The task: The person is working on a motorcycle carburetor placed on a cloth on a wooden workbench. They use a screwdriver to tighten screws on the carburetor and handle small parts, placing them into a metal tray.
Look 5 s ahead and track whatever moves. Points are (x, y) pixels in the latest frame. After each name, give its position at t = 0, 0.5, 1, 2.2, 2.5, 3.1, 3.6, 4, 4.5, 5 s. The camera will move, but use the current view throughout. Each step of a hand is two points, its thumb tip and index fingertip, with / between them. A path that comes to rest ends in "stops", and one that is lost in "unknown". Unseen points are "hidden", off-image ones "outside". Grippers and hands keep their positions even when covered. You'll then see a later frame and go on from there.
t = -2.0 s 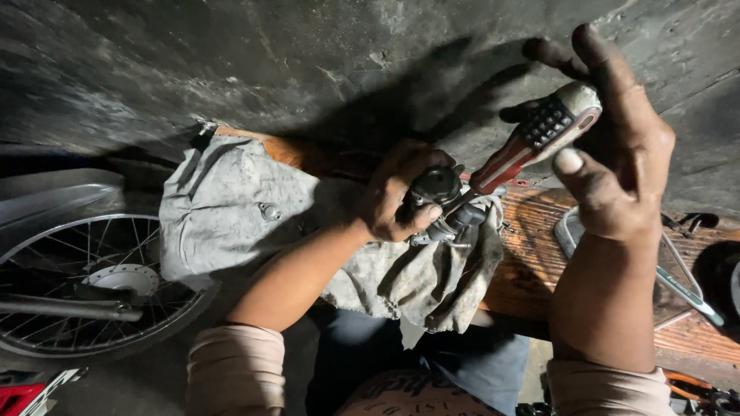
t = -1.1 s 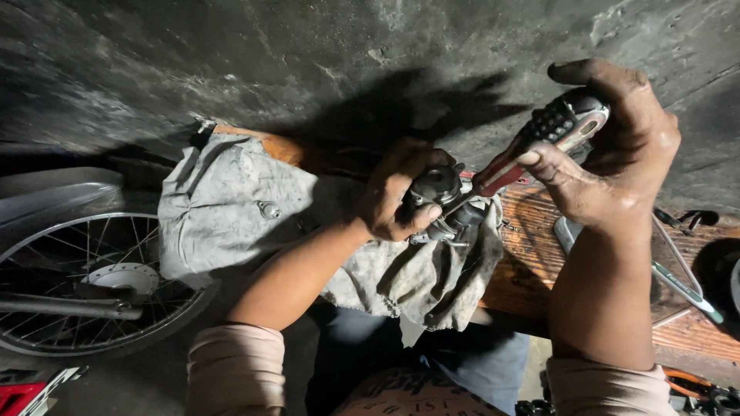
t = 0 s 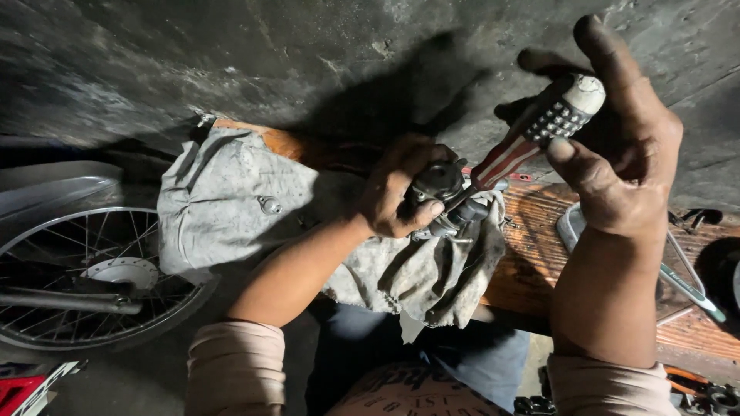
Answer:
right hand: (560, 151)/(592, 29) (544, 145)/(574, 65) (525, 145)/(570, 67) (550, 152)/(580, 51) (526, 146)/(574, 74) (535, 153)/(571, 68) (534, 150)/(569, 69) (550, 149)/(582, 34) (524, 148)/(565, 72) (520, 148)/(570, 73)

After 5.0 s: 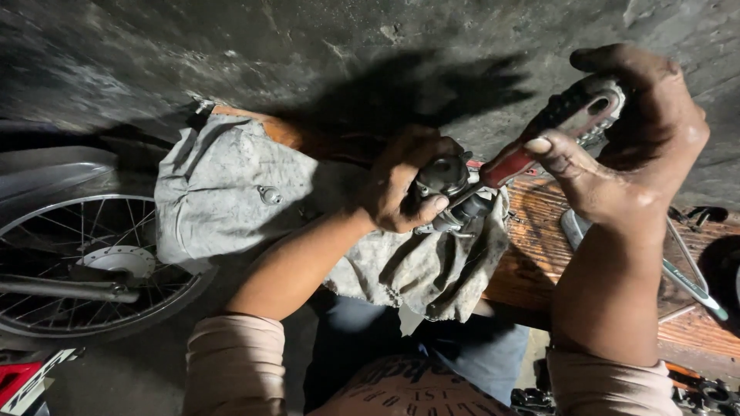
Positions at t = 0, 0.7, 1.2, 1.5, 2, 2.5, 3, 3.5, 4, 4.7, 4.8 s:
left hand: (441, 201)/(453, 150) (440, 201)/(453, 152) (440, 199)/(449, 147) (441, 200)/(452, 149) (454, 228)/(457, 154) stops
right hand: (533, 141)/(588, 63) (540, 150)/(582, 65) (539, 140)/(587, 68) (560, 145)/(591, 28) (548, 139)/(588, 60) (550, 145)/(576, 70) (547, 150)/(585, 78) (538, 143)/(587, 79) (540, 157)/(581, 82) (536, 149)/(585, 77) (524, 145)/(584, 82)

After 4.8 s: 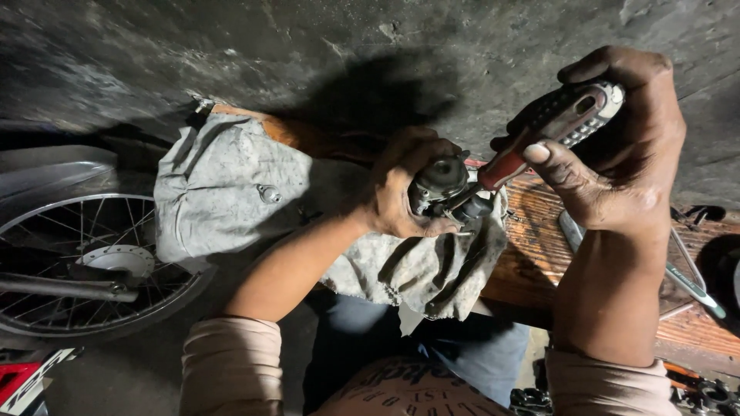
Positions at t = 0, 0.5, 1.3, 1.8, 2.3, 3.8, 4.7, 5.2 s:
screwdriver with stars-and-stripes handle: (531, 143) (542, 152) (502, 171) (493, 193) (480, 210) stops
metal carburetor: (449, 195) (446, 193) (434, 189) (432, 187) (434, 184) (436, 184) (434, 183) (431, 180)
left hand: (456, 227)/(452, 152) (450, 223)/(450, 151) (432, 218)/(434, 144) (427, 204)/(438, 140) (422, 191)/(437, 134) (423, 173)/(438, 138) (422, 172)/(438, 138) (414, 156)/(431, 130)
right hand: (521, 143)/(580, 80) (553, 171)/(610, 73) (502, 182)/(557, 163) (487, 214)/(498, 188) (478, 240)/(490, 201) (475, 230)/(483, 198) stops

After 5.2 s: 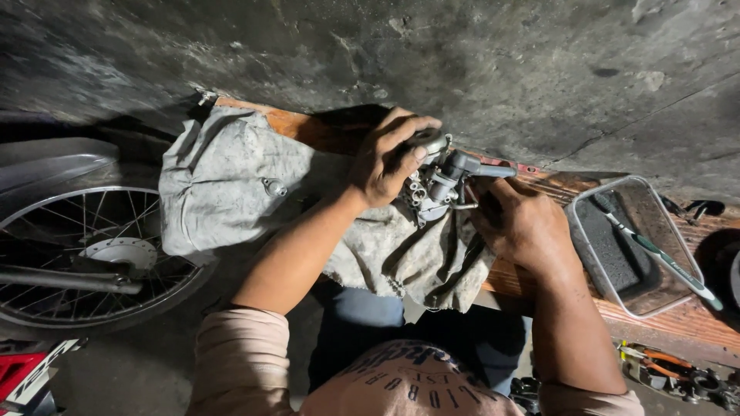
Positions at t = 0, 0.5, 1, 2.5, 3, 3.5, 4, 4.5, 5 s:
screwdriver with stars-and-stripes handle: (483, 203) (482, 203) (485, 208) (522, 202) stops
metal carburetor: (436, 176) (432, 174) (432, 172) (440, 183) (439, 184) (468, 175) stops
left hand: (420, 152)/(437, 125) (413, 138)/(432, 119) (407, 123)/(425, 115) (419, 137)/(432, 143) (423, 136)/(424, 137) (466, 177)/(467, 157) (506, 272)/(530, 257) (499, 273)/(510, 245) (500, 272)/(502, 239)
right hand: (480, 224)/(488, 193) (477, 223)/(483, 189) (476, 224)/(484, 195) (529, 178)/(546, 182) (543, 196)/(546, 180) (553, 201)/(558, 186) (544, 227)/(531, 206) (547, 199)/(560, 187) (566, 186)/(577, 193)

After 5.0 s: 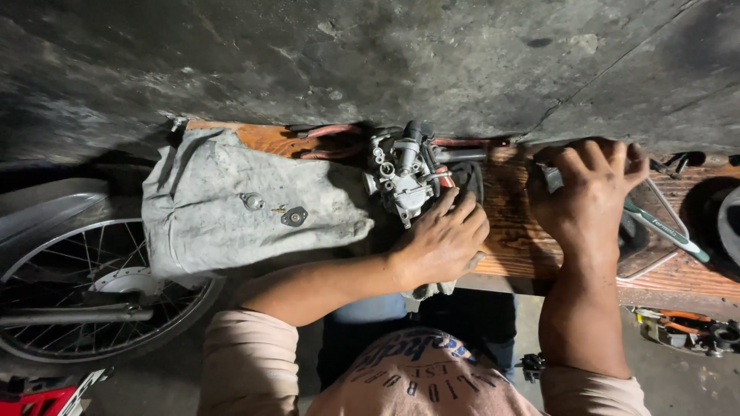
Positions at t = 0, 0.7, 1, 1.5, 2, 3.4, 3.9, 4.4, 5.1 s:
metal carburetor: (401, 173) (401, 173) (401, 173) (401, 173) (401, 173) (401, 173) (401, 173) (407, 179) (400, 147)
left hand: (485, 255)/(483, 222) (481, 257)/(480, 225) (479, 259)/(481, 227) (480, 259)/(482, 224) (482, 259)/(485, 224) (463, 177)/(462, 159) (433, 162)/(435, 153) (418, 150)/(422, 146) (438, 172)/(438, 166)
right hand: (535, 161)/(546, 167) (509, 190)/(499, 168) (505, 200)/(510, 184) (504, 181)/(519, 176) (510, 180)/(519, 179) (509, 179)/(517, 168) (509, 190)/(506, 171) (501, 204)/(504, 181) (495, 190)/(499, 182)

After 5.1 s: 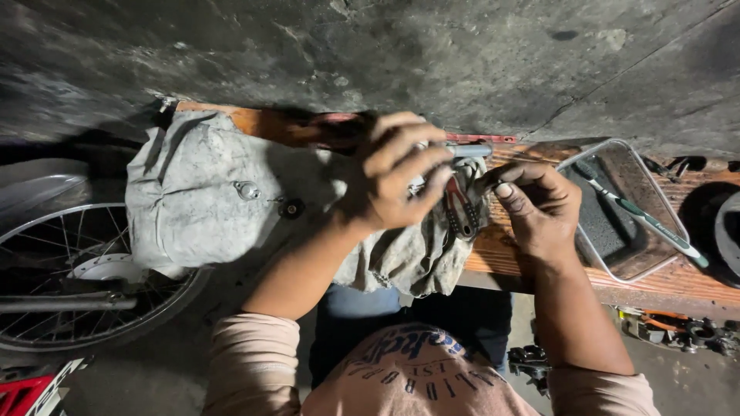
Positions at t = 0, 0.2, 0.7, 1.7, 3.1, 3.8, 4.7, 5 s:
small screw: (491, 188) (482, 193) (478, 193) (439, 157) hidden hidden hidden hidden
left hand: (446, 165)/(447, 158) (475, 197)/(475, 185) (472, 190)/(474, 179) (394, 128)/(403, 121) (412, 145)/(418, 137) (411, 147)/(418, 133) (419, 140)/(423, 137) (422, 139)/(422, 133)
right hand: (499, 185)/(504, 177) (490, 199)/(497, 191) (476, 204)/(488, 189) (442, 156)/(448, 150) (427, 165)/(427, 155) (486, 145)/(478, 144) (497, 192)/(499, 178) (551, 183)/(564, 170)

